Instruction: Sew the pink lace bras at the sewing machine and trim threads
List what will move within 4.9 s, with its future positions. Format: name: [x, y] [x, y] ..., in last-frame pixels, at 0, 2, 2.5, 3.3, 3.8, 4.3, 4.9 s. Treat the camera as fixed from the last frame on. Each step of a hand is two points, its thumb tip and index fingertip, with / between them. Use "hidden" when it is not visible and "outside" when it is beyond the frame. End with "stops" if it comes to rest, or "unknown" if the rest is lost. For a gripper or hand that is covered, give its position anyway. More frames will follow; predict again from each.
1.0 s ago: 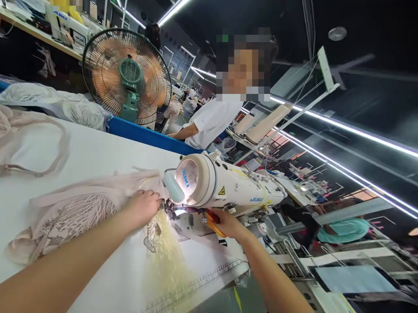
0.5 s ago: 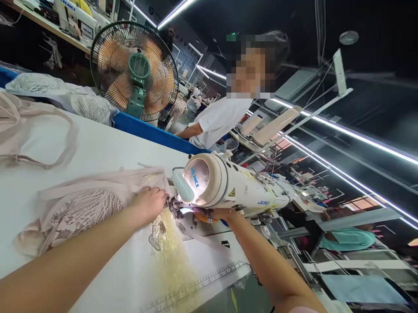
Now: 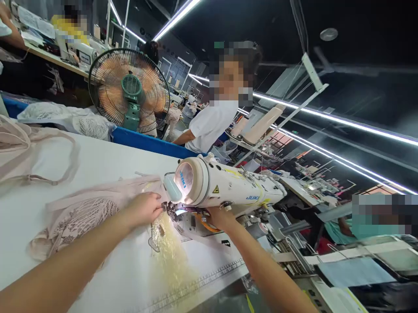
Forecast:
scissors with red and orange handles: hidden [168, 260] [174, 264] [185, 271] [183, 268] [194, 263] [184, 254]
pink lace bra: [95, 213] hidden hidden [92, 291] [104, 282] [95, 289] [96, 301]

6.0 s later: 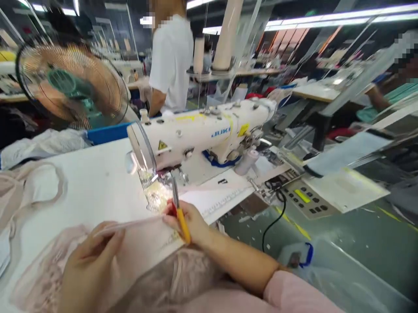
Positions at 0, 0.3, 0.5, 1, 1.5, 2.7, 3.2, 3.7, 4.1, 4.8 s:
scissors with red and orange handles: [179, 211] [181, 220] [179, 220] [176, 226] [178, 228] [195, 235] [195, 235] [196, 237] [196, 238] [176, 222]
pink lace bra: [85, 261] [92, 266] [88, 263] [110, 257] [111, 254] [106, 263] [102, 266] [102, 268] [104, 269] [94, 284]
left hand: [123, 233]/[120, 234] [125, 236]/[123, 241] [121, 230]/[114, 233] [156, 227]/[154, 235] [155, 224]/[149, 233] [161, 227]/[158, 242] stops
right hand: [160, 222]/[166, 221] [164, 224]/[168, 223] [163, 223]/[167, 221] [161, 236]/[171, 228] [165, 243]/[167, 235] [193, 257]/[204, 240] [195, 262]/[208, 238] [194, 263]/[210, 242] [190, 253]/[208, 241] [160, 257]/[169, 238]

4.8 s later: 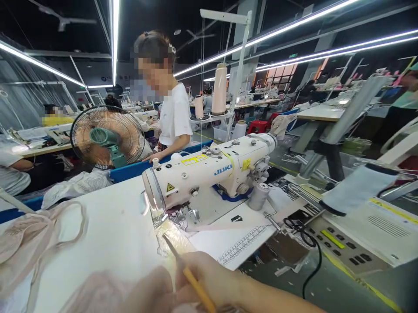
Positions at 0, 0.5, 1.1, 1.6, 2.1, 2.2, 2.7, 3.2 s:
scissors with red and orange handles: [186, 270] outside [181, 303] [184, 308] outside outside outside outside
right hand: outside/[180, 291] outside [187, 300]/[188, 307] [194, 298]/[191, 305] outside outside outside outside

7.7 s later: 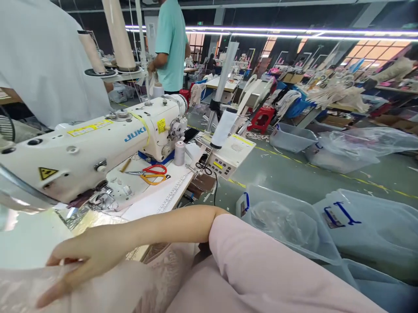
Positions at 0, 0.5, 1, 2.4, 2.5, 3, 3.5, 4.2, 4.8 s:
pink lace bra: hidden [40, 286] [41, 280] outside outside outside outside outside outside

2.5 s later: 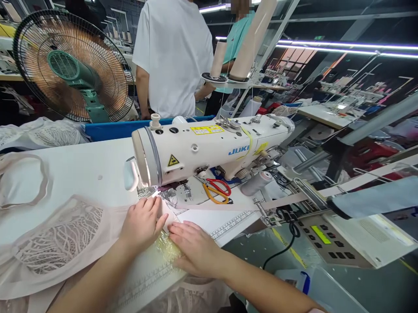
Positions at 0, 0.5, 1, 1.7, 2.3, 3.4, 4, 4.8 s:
pink lace bra: [69, 239] [70, 238] [70, 238] [74, 228] [77, 220] [76, 215] [62, 229] [71, 302]
left hand: [163, 212]/[160, 199] [164, 210]/[161, 198] [160, 211]/[160, 200] [158, 221]/[167, 214] [151, 214]/[161, 211] [139, 210]/[157, 205] [132, 213]/[146, 203] unknown
right hand: [171, 267]/[168, 238] [171, 266]/[168, 236] [167, 263]/[166, 233] [168, 260]/[168, 231] [169, 258]/[169, 230] [169, 258]/[169, 231] [169, 257]/[167, 237] [169, 290]/[157, 297]

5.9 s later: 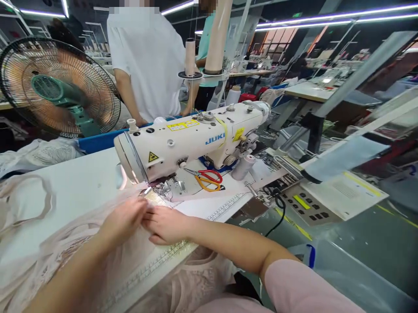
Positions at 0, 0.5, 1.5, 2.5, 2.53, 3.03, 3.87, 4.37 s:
pink lace bra: [91, 248] [82, 249] [88, 240] [88, 231] [89, 230] [86, 224] [71, 220] [71, 220]
left hand: [142, 204]/[146, 201] [152, 207]/[154, 198] [154, 202]/[154, 195] [148, 217]/[159, 210] [147, 216]/[159, 209] [139, 205]/[152, 199] [99, 246]/[96, 232] outside/[124, 307]
right hand: [148, 239]/[142, 222] [165, 234]/[161, 220] [165, 232]/[162, 215] [163, 240]/[159, 215] [162, 240]/[159, 215] [163, 240]/[159, 216] [199, 292]/[190, 278] [215, 272]/[209, 270]

